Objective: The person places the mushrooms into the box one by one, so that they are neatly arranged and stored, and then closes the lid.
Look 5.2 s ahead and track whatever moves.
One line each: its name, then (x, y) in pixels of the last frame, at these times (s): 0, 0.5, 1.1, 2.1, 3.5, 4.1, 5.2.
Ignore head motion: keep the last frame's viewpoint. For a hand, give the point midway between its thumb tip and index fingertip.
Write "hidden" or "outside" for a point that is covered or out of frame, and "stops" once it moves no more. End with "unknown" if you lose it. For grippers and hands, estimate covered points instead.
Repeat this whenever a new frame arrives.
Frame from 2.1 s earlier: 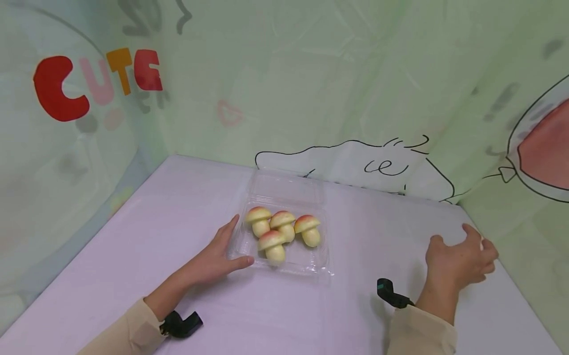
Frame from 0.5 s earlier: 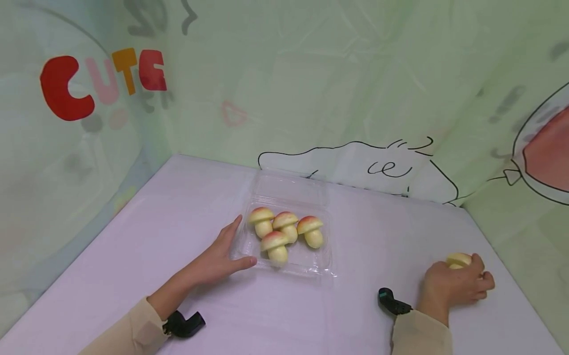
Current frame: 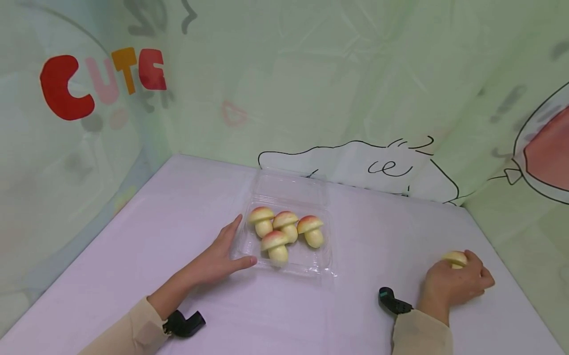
yellow toy mushroom with red-tinted cap: (455, 261) (454, 261) (458, 257) (454, 243) (436, 222) (426, 216) (398, 208)
right hand: (474, 258) (471, 255) (475, 250) (469, 238) (451, 216) (445, 211) (418, 201)

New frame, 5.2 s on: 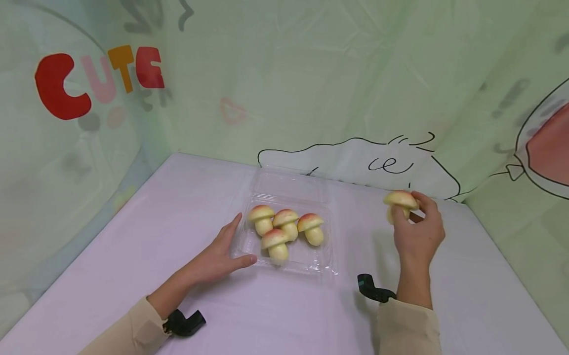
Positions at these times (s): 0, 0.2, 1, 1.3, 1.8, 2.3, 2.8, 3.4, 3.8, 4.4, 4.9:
yellow toy mushroom with red-tinted cap: (399, 205) (397, 204) (372, 200) (362, 201) (344, 205) (326, 217) (313, 228) (303, 244) (303, 245) (302, 246) (303, 250)
right hand: (419, 198) (416, 198) (390, 194) (379, 195) (361, 200) (340, 211) (324, 224) (313, 240) (314, 243) (318, 244) (320, 244)

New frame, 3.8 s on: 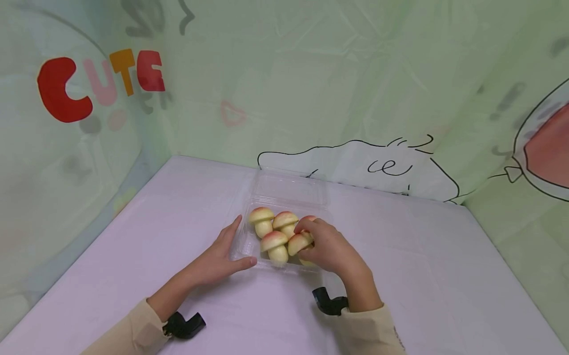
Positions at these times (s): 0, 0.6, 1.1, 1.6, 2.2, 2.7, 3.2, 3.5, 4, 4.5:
right hand: (314, 245) (318, 245) (319, 245) (339, 223) (348, 204) (343, 206) stops

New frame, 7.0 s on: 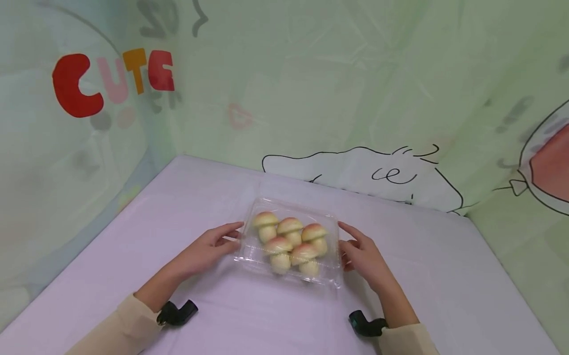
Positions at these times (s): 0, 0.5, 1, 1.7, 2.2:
right hand: (352, 233) (352, 240) (350, 242) (347, 246) (346, 252)

